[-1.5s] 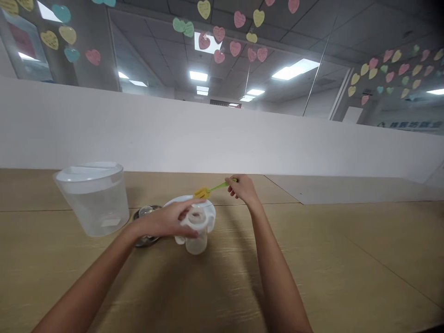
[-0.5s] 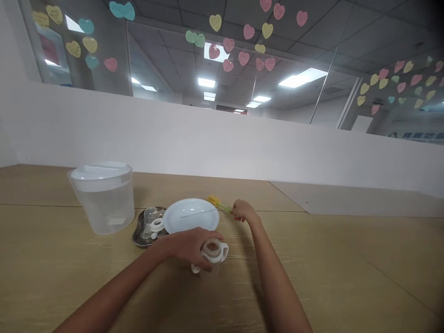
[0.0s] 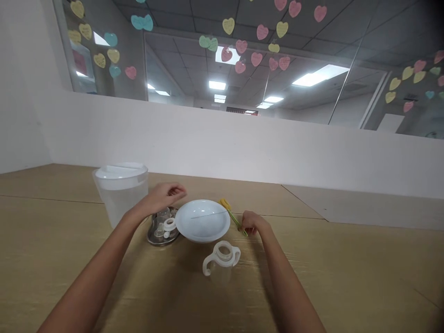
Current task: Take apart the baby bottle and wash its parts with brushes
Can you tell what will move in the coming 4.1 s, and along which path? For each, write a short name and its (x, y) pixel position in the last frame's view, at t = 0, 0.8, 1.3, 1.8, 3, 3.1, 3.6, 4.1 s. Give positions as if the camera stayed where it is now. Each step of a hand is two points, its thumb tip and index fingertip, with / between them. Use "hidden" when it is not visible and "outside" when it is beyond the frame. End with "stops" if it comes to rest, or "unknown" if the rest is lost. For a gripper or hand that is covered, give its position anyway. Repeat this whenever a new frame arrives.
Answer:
thin wire straw brush: (208, 215) (208, 215) (208, 215) (210, 213) (214, 203) (215, 198) (225, 171) (235, 178)
clear straw with round disc and weighted tip: hidden hidden hidden hidden (168, 201) (167, 199) (184, 182) (190, 184)
left hand: (185, 197)/(185, 197) (176, 214)/(172, 211) unknown
right hand: (241, 230)/(245, 231) (233, 203)/(235, 208) (230, 208)/(230, 209) (230, 212)/(228, 211) (235, 203)/(234, 205) (238, 199)/(236, 202) (248, 179)/(246, 182) (248, 183)/(245, 185)

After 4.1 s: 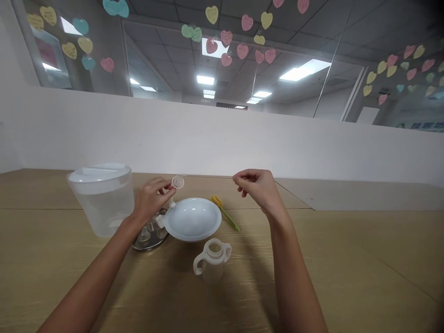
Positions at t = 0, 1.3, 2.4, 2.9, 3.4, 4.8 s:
thin wire straw brush: (216, 176) (210, 182) (207, 186) (204, 186) (216, 184) (228, 176)
clear straw with round disc and weighted tip: (177, 184) (192, 194) (197, 191) (196, 190) (201, 193) (191, 189)
left hand: (173, 187)/(174, 189) (188, 197)/(185, 206) (195, 194)/(194, 204) (194, 195)/(195, 202) (197, 197)/(195, 208) (190, 194)/(193, 198)
right hand: (235, 180)/(233, 181) (227, 174)/(226, 178) (216, 172)/(219, 181) (208, 179)/(214, 188) (227, 171)/(230, 182) (267, 156)/(261, 172)

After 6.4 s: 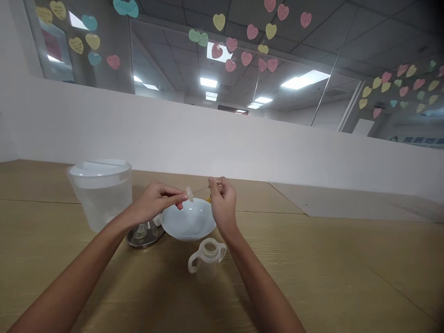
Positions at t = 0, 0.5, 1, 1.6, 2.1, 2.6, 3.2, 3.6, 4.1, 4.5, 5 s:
thin wire straw brush: (201, 190) (198, 190) (207, 188) (229, 179) (224, 180) (225, 181) (226, 181) (226, 181) (231, 185) (231, 185) (223, 189)
left hand: (188, 197)/(183, 208) (188, 197)/(179, 209) (192, 199)/(180, 211) (184, 195)/(178, 207) (184, 194)/(182, 202) (187, 196)/(183, 208) (187, 197)/(185, 207) (186, 194)/(184, 205) (184, 197)/(183, 206) (184, 197)/(182, 206) (183, 189)/(182, 202)
right hand: (211, 177)/(214, 191) (204, 180)/(210, 195) (217, 174)/(220, 191) (269, 162)/(269, 181) (261, 162)/(261, 182) (262, 162)/(263, 183) (262, 164)/(266, 185) (264, 161)/(267, 185) (276, 167)/(283, 199) (273, 170)/(280, 202) (258, 174)/(272, 207)

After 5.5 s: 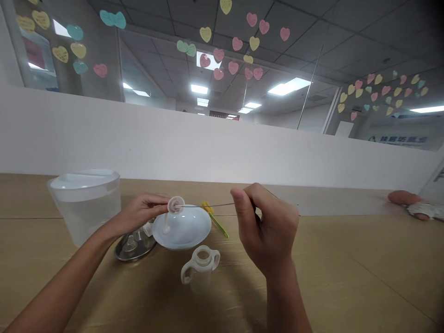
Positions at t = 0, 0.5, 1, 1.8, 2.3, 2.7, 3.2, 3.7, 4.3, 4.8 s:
thin wire straw brush: (207, 205) (213, 205) (208, 206) (196, 196) (195, 201) (193, 197) (205, 191) (227, 173) (209, 196) (194, 220)
clear straw with round disc and weighted tip: (175, 206) (177, 210) (177, 209) (183, 205) (183, 209) (183, 205) (181, 202) (169, 195) (156, 189) (158, 195)
left hand: (174, 208)/(182, 206) (177, 211)/(184, 215) (177, 212)/(184, 216) (182, 209)/(186, 215) (184, 214)/(184, 222) (183, 210)/(181, 221) (181, 206)/(176, 220) (167, 198)/(166, 204) (157, 193)/(155, 196) (158, 198)/(159, 202)
right hand: (238, 190)/(244, 222) (248, 187)/(255, 221) (237, 190)/(244, 222) (205, 183)/(213, 201) (203, 185)/(205, 201) (198, 185)/(205, 202) (223, 172)/(229, 188) (257, 169)/(254, 183) (226, 200)/(226, 204) (214, 216)/(216, 218)

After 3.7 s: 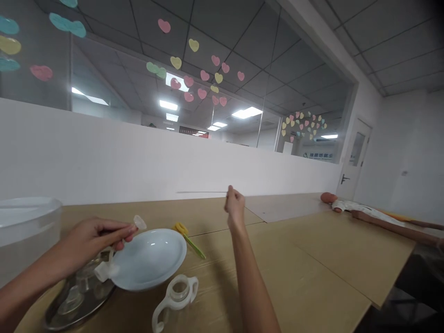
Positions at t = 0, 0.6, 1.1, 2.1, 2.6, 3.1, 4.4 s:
thin wire straw brush: (203, 191) (184, 219) (167, 249) (160, 257) stops
clear straw with round disc and weighted tip: (139, 224) (122, 219) (124, 226) (180, 229) (184, 252) hidden (182, 290)
white screw collar ring: (103, 271) (103, 271) (103, 271) (103, 271) (103, 271) (103, 271) (102, 282)
left hand: (137, 228)/(133, 235) (124, 223)/(119, 227) (125, 230)/(124, 235) (159, 233)/(162, 218) (124, 228)/(124, 222) (100, 267)/(102, 260) (110, 279)/(108, 273)
right hand: (230, 186)/(228, 199) (202, 220)/(203, 224) (190, 241)/(193, 242) (168, 230)/(169, 225) (174, 265)/(179, 258) (173, 302)/(181, 279) (176, 273)/(188, 258)

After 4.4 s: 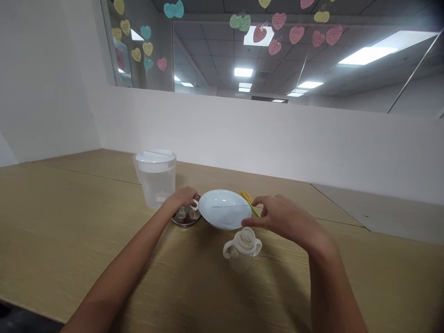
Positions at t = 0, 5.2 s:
white screw collar ring: (195, 204) (252, 197)
right hand: (243, 221)/(253, 215) (237, 181)/(242, 197)

